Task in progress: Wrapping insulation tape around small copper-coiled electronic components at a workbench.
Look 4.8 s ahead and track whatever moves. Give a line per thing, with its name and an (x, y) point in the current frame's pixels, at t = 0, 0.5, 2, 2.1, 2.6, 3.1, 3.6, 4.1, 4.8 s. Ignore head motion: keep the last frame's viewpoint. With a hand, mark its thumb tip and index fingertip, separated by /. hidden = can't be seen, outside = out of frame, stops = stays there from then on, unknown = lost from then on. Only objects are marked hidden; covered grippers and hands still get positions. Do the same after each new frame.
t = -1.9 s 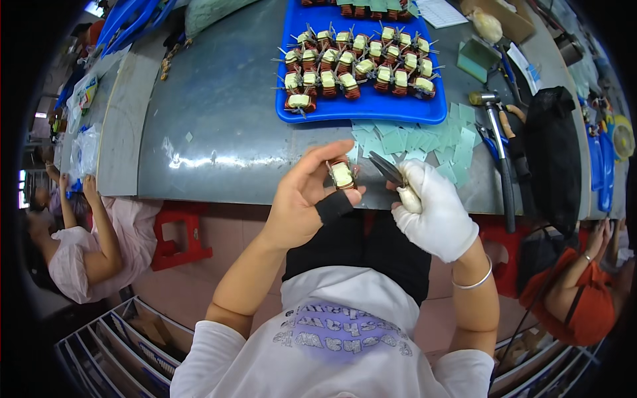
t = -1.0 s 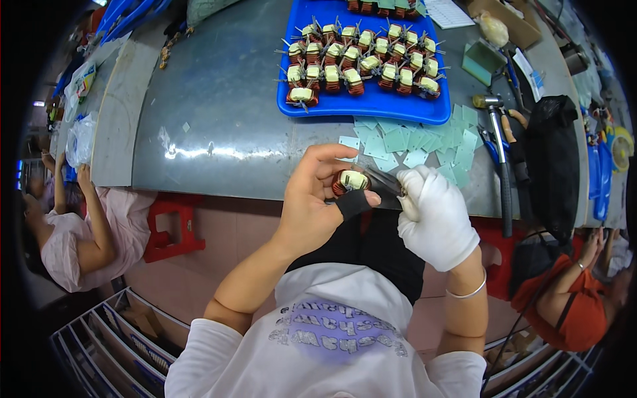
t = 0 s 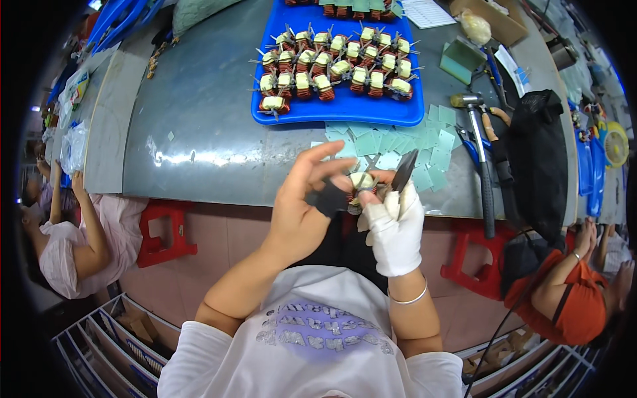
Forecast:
copper coil with yellow tape: (362, 186) (382, 183) (359, 200) (359, 200) (355, 210) (356, 208) (360, 207) (362, 204) (360, 195)
needle-nose pliers: (399, 182) (417, 175) (377, 196) (379, 195) (370, 210) (375, 201) (378, 195) (389, 179) (384, 181)
green square insulating plate: (314, 160) (310, 166) (334, 193) (335, 193) (334, 201) (332, 202) (335, 203) (333, 196) (331, 196)
left hand: (341, 181)/(342, 161) (323, 170)/(322, 152) (324, 206)/(343, 170) (324, 206)/(344, 170) (322, 211)/(342, 181) (322, 215)/(340, 183) (326, 213)/(345, 183) (331, 217)/(344, 176) (333, 214)/(344, 176)
right hand: (360, 194)/(371, 175) (378, 188)/(393, 165) (350, 212)/(363, 193) (349, 210)/(363, 193) (349, 220)/(360, 195) (345, 221)/(355, 195) (347, 217)/(359, 197) (352, 198)/(360, 186) (349, 193)/(360, 181)

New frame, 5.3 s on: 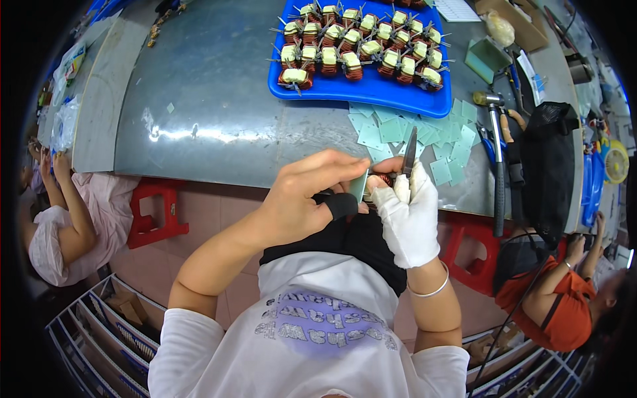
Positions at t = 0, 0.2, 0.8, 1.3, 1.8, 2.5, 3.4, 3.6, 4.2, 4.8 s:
copper coil with yellow tape: (381, 185) (385, 186) (385, 189) (390, 199) (404, 201) (399, 190) (401, 199) (400, 198) (408, 203) (353, 163)
needle-nose pliers: (406, 171) (410, 175) (411, 180) (417, 180) (424, 179) (421, 173) (424, 176) (422, 177) (430, 182) (420, 168)
green square insulating plate: (359, 185) (362, 186) (361, 191) (369, 196) (383, 201) (378, 188) (381, 195) (381, 198) (386, 203) (346, 141)
left hand: (355, 205)/(372, 166) (357, 208)/(374, 168) (362, 210)/(375, 168) (365, 214)/(382, 176) (351, 206)/(398, 182) (371, 208)/(392, 168) (372, 212)/(394, 175) (366, 212)/(392, 179) (373, 216)/(405, 180) (363, 169)/(367, 127)
right hand: (370, 179)/(379, 169) (371, 179)/(381, 171) (372, 188)/(381, 179) (381, 196)/(387, 186) (393, 201)/(396, 190) (382, 197)/(391, 176) (392, 191)/(396, 185) (392, 193)/(395, 186) (399, 196)/(400, 188) (391, 180)/(411, 158)

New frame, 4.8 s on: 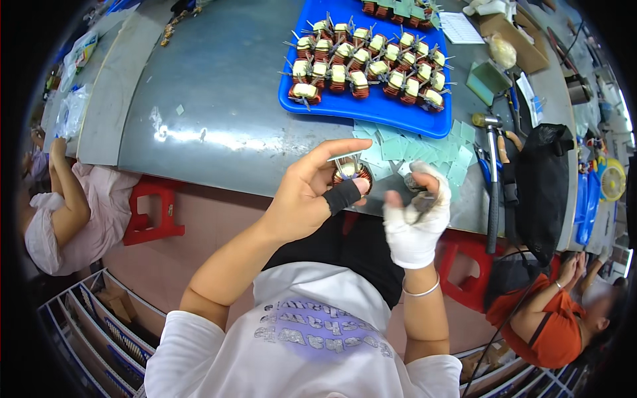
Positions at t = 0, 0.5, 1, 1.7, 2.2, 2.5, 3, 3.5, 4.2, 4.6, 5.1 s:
copper coil with yellow tape: (352, 177) (338, 196) (332, 210) (337, 202) (335, 201) (337, 197) (324, 185) hidden hidden hidden (320, 181)
needle-nose pliers: (416, 185) (384, 208) (380, 219) (393, 203) (386, 203) (389, 202) (387, 210) (354, 206) (350, 204) (352, 196) (413, 190)
green square insulating plate: (346, 156) (343, 183) (344, 203) (345, 185) (347, 188) (349, 187) (329, 174) (319, 191) (318, 186) (318, 180) (320, 162)
left hand: (361, 184)/(367, 144) (350, 203)/(361, 165) (343, 221)/(360, 197) (345, 204)/(357, 172) (349, 203)/(356, 176) (348, 204)/(358, 175) (335, 187)/(336, 157) (327, 206)/(329, 163) (327, 208)/(329, 166) (330, 202)/(333, 162) (328, 186)/(317, 146)
right hand: (388, 195)/(407, 175) (384, 223)/(383, 203) (385, 236)/(384, 228) (407, 206)/(408, 195) (402, 210)/(402, 205) (407, 207)/(406, 199) (366, 228)/(383, 199) (356, 228)/(357, 191) (357, 216)/(353, 187) (354, 217)/(356, 184) (389, 212)/(391, 185)

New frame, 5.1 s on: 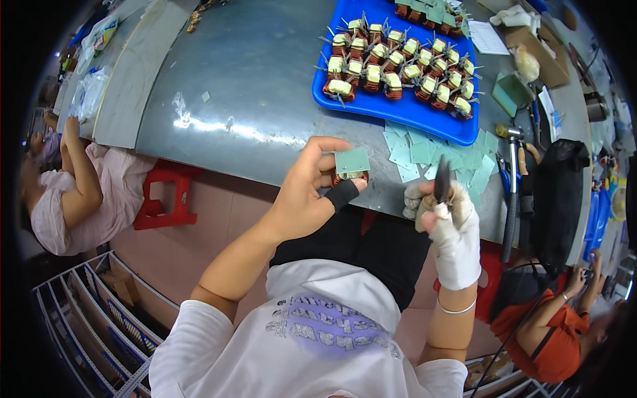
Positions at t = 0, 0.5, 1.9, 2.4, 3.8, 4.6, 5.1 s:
copper coil with yellow tape: (350, 179) (351, 177) (353, 188) hidden hidden (352, 189) (359, 208)
needle-nose pliers: (441, 195) (417, 195) (375, 215) (367, 224) (366, 225) (396, 218) (400, 222)
green square insulating plate: (351, 160) (355, 156) (358, 176) (354, 184) (355, 187) (349, 178) (360, 193)
left hand: (357, 185)/(349, 144) (360, 189)/(361, 143) (350, 198)/(357, 170) (357, 199)/(357, 176) (356, 199)/(364, 183) (355, 197)/(359, 164) (365, 215)/(380, 183)
right hand: (416, 215)/(420, 189) (415, 214)/(415, 177) (371, 239)/(380, 204) (363, 240)/(374, 208) (357, 240)/(377, 205) (397, 242)/(399, 206) (402, 246)/(399, 211)

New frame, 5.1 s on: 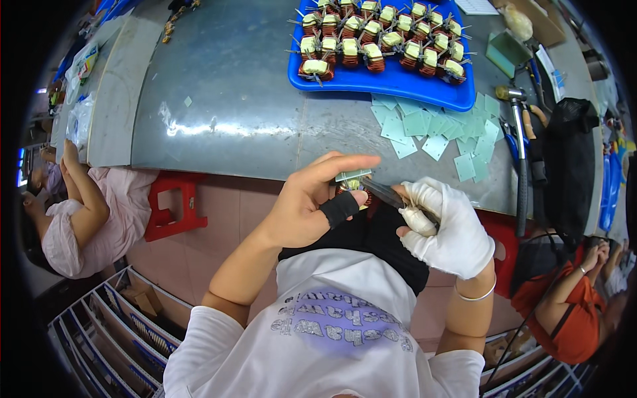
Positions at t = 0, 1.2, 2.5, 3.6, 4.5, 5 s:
needle-nose pliers: (401, 202) (380, 199) (382, 200) (382, 203) (414, 195) (412, 197)
green square insulating plate: (353, 175) (349, 167) (348, 172) (356, 171) (360, 163) (371, 177)
left hand: (361, 198)/(374, 162) (351, 180)/(359, 145) (355, 181)/(366, 155) (360, 175)/(367, 150) (366, 188)/(372, 149) (371, 200)/(383, 167)
right hand: (406, 228)/(399, 190) (380, 218)/(390, 188) (385, 220)/(388, 189) (395, 227)/(390, 184) (420, 215)/(415, 185) (420, 210)/(407, 194)

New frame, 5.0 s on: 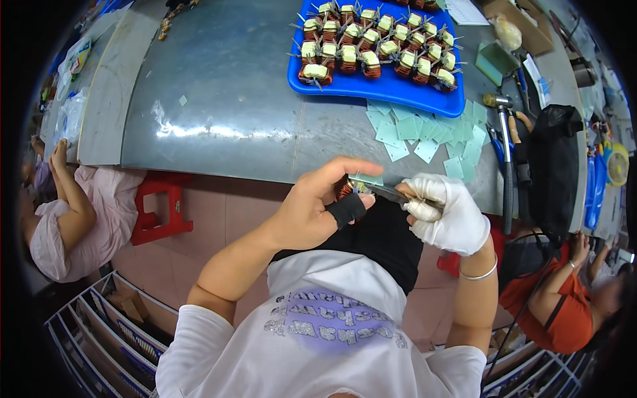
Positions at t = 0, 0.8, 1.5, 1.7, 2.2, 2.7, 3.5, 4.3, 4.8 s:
copper coil with yellow tape: (354, 190) (356, 186) (372, 175) (369, 174) (371, 167) (362, 174) (361, 182) (369, 198) (361, 172)
needle-nose pliers: (404, 199) (415, 193) (426, 184) (421, 180) (425, 188) (405, 193) (411, 196) (407, 203) (397, 193)
green square insulating plate: (365, 179) (365, 170) (383, 158) (377, 155) (384, 151) (380, 162) (376, 172) (384, 188) (372, 155)
left hand: (366, 201)/(377, 170) (362, 185)/(369, 154) (381, 174)/(378, 141) (389, 194)/(383, 138) (374, 176)/(373, 131) (374, 184)/(381, 151) (373, 190)/(377, 161) (380, 209)/(386, 178) (370, 180)/(375, 147)
right hand: (411, 211)/(399, 196) (432, 197)/(425, 180) (442, 196)/(436, 174) (441, 192)/(434, 167) (426, 209)/(427, 179) (412, 214)/(409, 188) (424, 210)/(413, 189) (417, 222)/(401, 203) (401, 217)/(405, 194)

